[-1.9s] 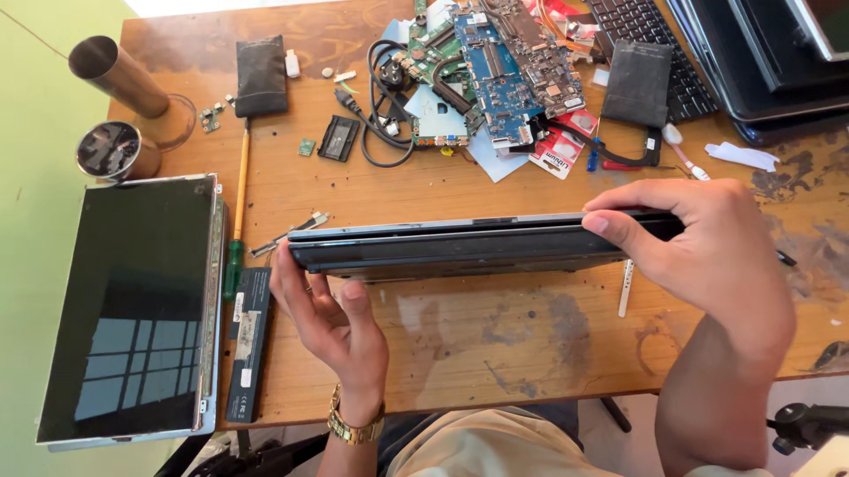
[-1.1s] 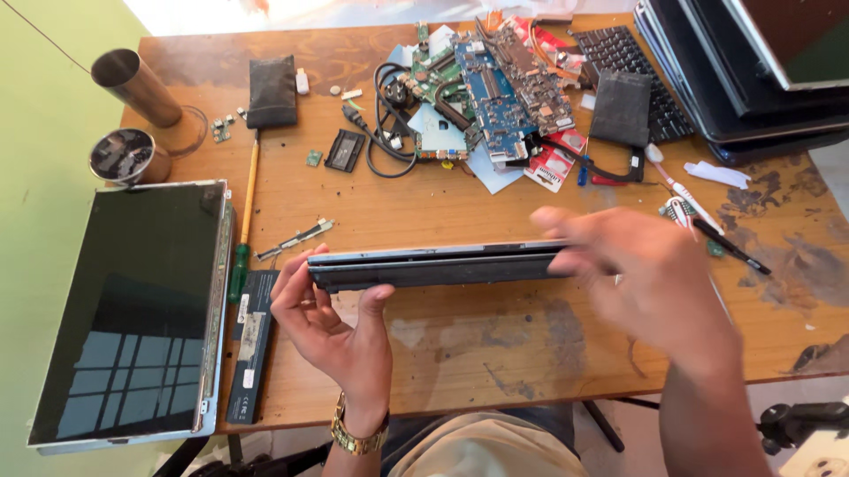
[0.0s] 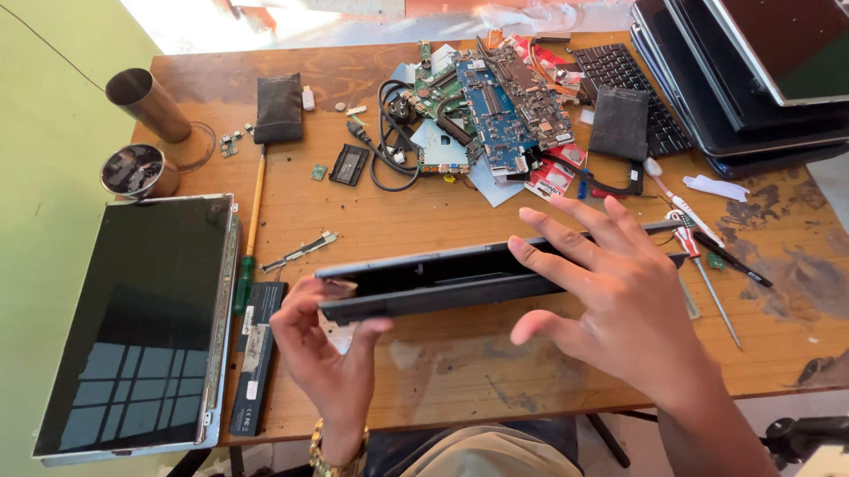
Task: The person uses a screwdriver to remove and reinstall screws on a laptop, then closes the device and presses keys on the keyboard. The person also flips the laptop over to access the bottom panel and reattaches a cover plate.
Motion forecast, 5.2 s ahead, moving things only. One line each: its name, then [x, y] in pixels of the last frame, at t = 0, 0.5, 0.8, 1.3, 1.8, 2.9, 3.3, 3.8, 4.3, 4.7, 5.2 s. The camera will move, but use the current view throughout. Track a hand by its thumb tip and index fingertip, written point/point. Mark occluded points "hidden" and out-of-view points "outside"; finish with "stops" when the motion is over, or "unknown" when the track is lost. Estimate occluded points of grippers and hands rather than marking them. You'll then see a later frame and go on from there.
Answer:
silver and black HP laptop: [494, 276] [498, 297] [499, 304] [487, 284] [472, 272] [494, 269] [494, 269] [494, 269] [482, 275] stops
left hand: [392, 320]/[322, 299] [422, 376]/[369, 360] [411, 414]/[385, 411] [391, 424]/[395, 427] [410, 443]/[383, 427] [462, 343]/[463, 340] [492, 329]/[493, 326] [430, 286]/[421, 272] [375, 256]/[379, 260] [369, 257]/[380, 252] [372, 255]/[381, 248]
right hand: [509, 329]/[518, 248] [547, 289]/[542, 272] [544, 245]/[545, 245] [547, 174]/[549, 184] [524, 147]/[528, 136] [473, 355]/[474, 344] [504, 336]/[506, 325] [546, 289]/[549, 283] [541, 280]/[544, 275] stops

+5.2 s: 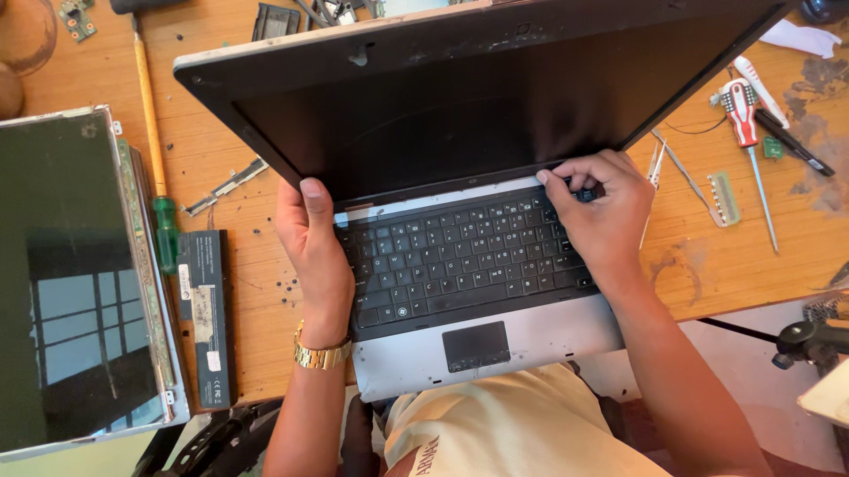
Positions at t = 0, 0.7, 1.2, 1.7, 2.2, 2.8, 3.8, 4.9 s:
left hand: [313, 181]/[327, 160] [314, 178]/[326, 158] [245, 272]/[243, 270] [400, 311]/[362, 281] [402, 309]/[369, 279] [278, 309]/[271, 307] [408, 200]/[405, 193] [421, 223]/[411, 195]
right hand: [546, 175]/[558, 172] [549, 175]/[561, 174] [606, 197]/[622, 198] [709, 125]/[671, 138] [640, 32]/[643, 102] [561, 226]/[581, 208] [504, 287]/[510, 263] [502, 291]/[508, 266]

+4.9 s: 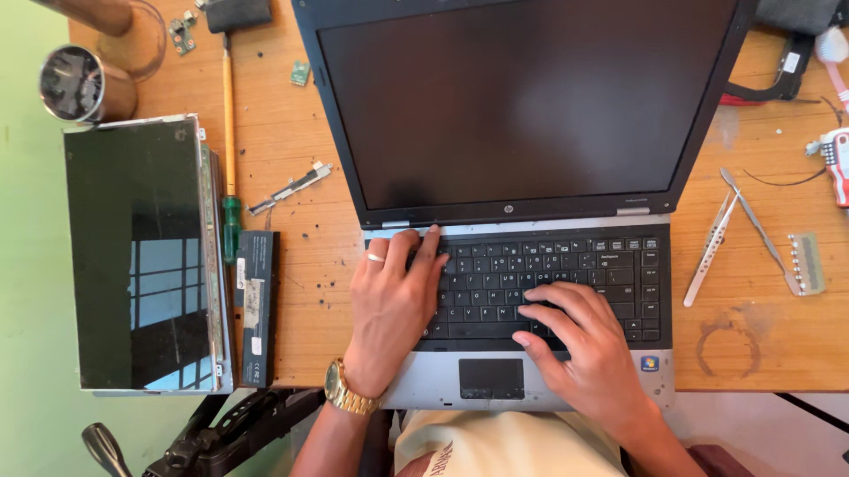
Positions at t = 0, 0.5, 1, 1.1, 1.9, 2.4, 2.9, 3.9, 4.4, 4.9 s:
left hand: [443, 256]/[436, 228] [449, 267]/[434, 224] [449, 264]/[436, 225] [449, 263]/[436, 224] [322, 313]/[316, 309] [312, 307]/[309, 305] [332, 277]/[329, 277] [360, 223]/[359, 211] stops

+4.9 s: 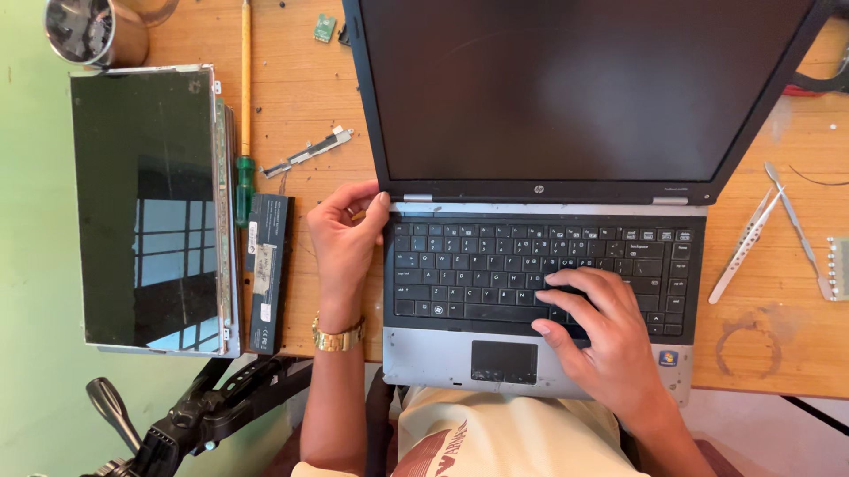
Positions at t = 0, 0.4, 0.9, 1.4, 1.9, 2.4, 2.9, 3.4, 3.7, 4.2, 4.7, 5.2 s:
left hand: [384, 195]/[385, 184] [382, 196]/[383, 186] [307, 270]/[303, 270] [327, 258]/[324, 259] [338, 233]/[333, 235] outside outside outside outside outside outside [317, 229]/[312, 228]

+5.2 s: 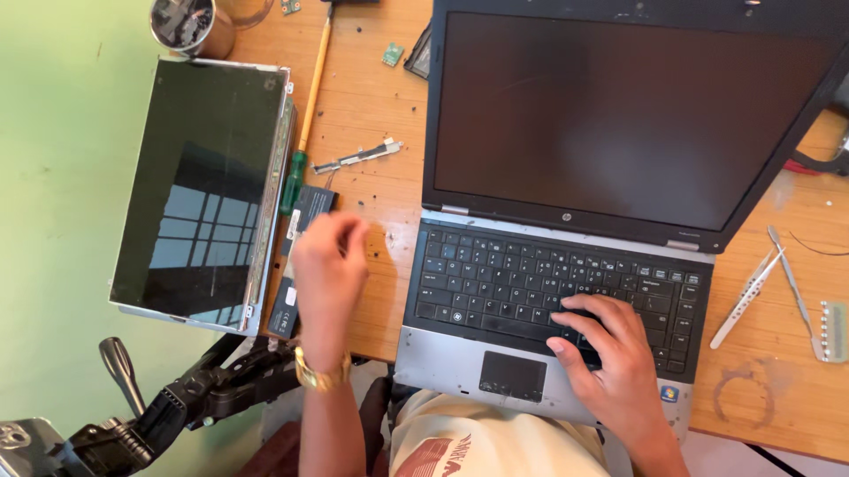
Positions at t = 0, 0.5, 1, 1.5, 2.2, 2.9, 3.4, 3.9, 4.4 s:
left hand: [366, 221]/[360, 220] [372, 252]/[370, 250] [384, 256]/[376, 258] [388, 249]/[384, 250] [534, 347]/[511, 349] [525, 326]/[520, 309] [474, 284]/[471, 269] [460, 276]/[457, 262] [440, 209]/[428, 188]
right hand: [551, 340]/[559, 318] [550, 335]/[557, 315] [548, 333]/[557, 313] [549, 333]/[557, 312] [547, 345]/[552, 336] [722, 307]/[733, 306] outside outside [792, 38]/[800, 25]

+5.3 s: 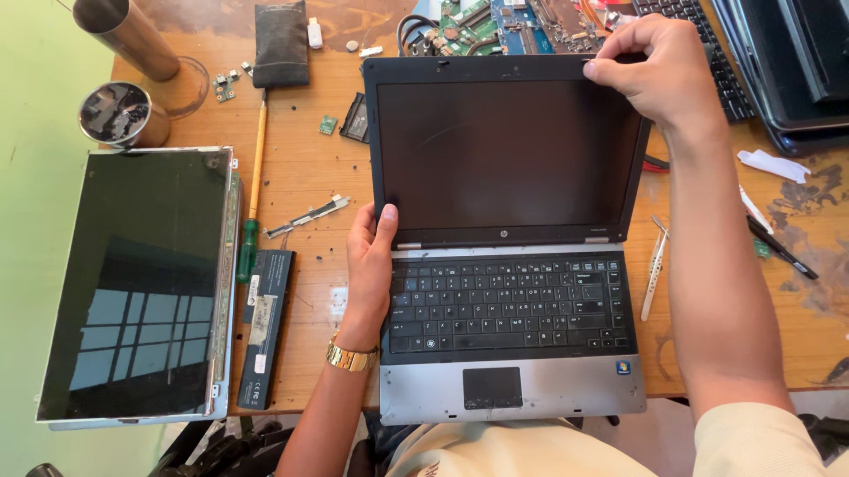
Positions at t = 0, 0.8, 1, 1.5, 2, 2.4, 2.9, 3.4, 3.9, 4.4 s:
left hand: [390, 207]/[400, 200] [394, 209]/[399, 200] [395, 209]/[400, 200] [390, 207]/[397, 196] [384, 210]/[391, 202] [375, 206]/[378, 200] [345, 70]/[332, 69] [332, 72]/[329, 79] [475, 253]/[480, 268] [361, 180]/[350, 175]
right hand: [590, 70]/[601, 59] [595, 67]/[593, 44] [594, 64]/[594, 45] [599, 71]/[604, 43] [670, 32]/[652, 50] [688, 25]/[677, 40] [576, 201]/[586, 198] [546, 220]/[559, 216] [491, 270]/[494, 261] [462, 124]/[470, 127]

